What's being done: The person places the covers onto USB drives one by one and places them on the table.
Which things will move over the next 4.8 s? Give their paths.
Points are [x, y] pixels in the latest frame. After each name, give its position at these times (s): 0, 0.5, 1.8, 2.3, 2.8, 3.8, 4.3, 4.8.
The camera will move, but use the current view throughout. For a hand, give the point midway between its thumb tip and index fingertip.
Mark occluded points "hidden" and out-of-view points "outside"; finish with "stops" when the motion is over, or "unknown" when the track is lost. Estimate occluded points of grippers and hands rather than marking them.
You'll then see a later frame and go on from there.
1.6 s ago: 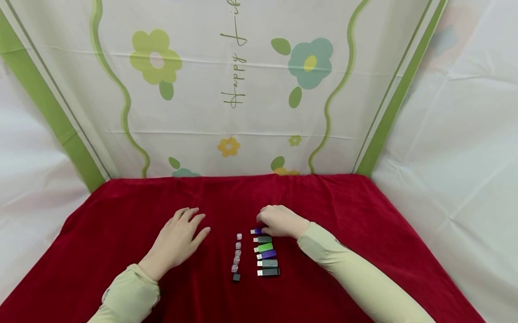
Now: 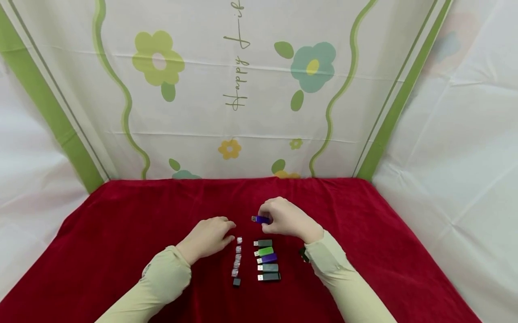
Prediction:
clear USB cap: [240, 240] [240, 240] hidden hidden [236, 221] [238, 219] [239, 220] [242, 222]

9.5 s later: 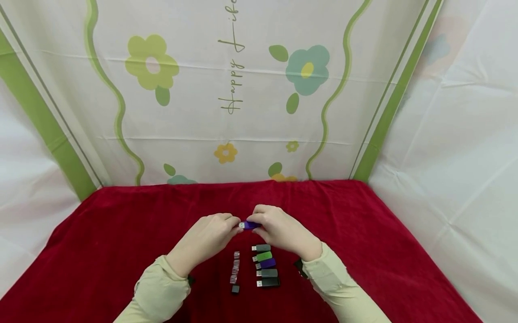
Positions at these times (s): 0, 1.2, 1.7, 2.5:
left hand: [238, 232] [236, 233] [235, 236] [228, 240]

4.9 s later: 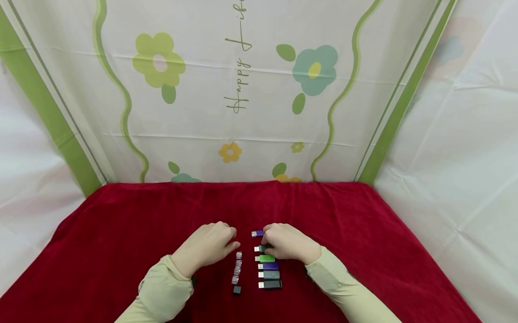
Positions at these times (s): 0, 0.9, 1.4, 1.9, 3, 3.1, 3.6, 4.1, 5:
gray USB drive: [262, 249] [267, 233] [268, 228] [268, 228] [268, 228] [268, 229] [267, 228] [264, 229] [263, 234]
clear USB cap: [239, 255] [239, 255] hidden hidden hidden hidden [238, 229] [244, 230] [248, 235]
left hand: [232, 248] [235, 257] [237, 259] [236, 259] [234, 257] [234, 256] [236, 234] [241, 234] [243, 238]
right hand: [267, 253] [274, 240] [271, 234] [270, 235] [271, 234] [271, 234] [270, 233] [266, 234] [264, 239]

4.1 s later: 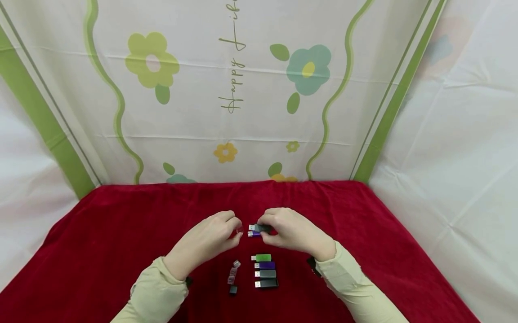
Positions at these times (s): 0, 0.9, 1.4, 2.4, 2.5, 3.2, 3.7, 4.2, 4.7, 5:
clear USB cap: [240, 230] [244, 234] [247, 237] [249, 233] stops

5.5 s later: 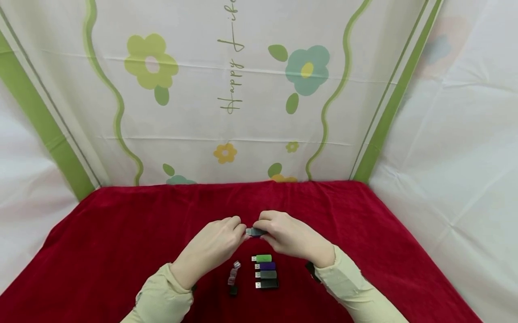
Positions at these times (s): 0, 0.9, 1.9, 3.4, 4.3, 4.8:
gray USB drive: [257, 231] [254, 231] [255, 235] [257, 243] stops
clear USB cap: [248, 231] [248, 231] [246, 236] [251, 243] stops
left hand: [241, 237] [238, 237] [239, 244] [234, 252] [231, 256] [229, 259]
right hand: [259, 237] [262, 234] [255, 241] [262, 247] [267, 251] [267, 258]

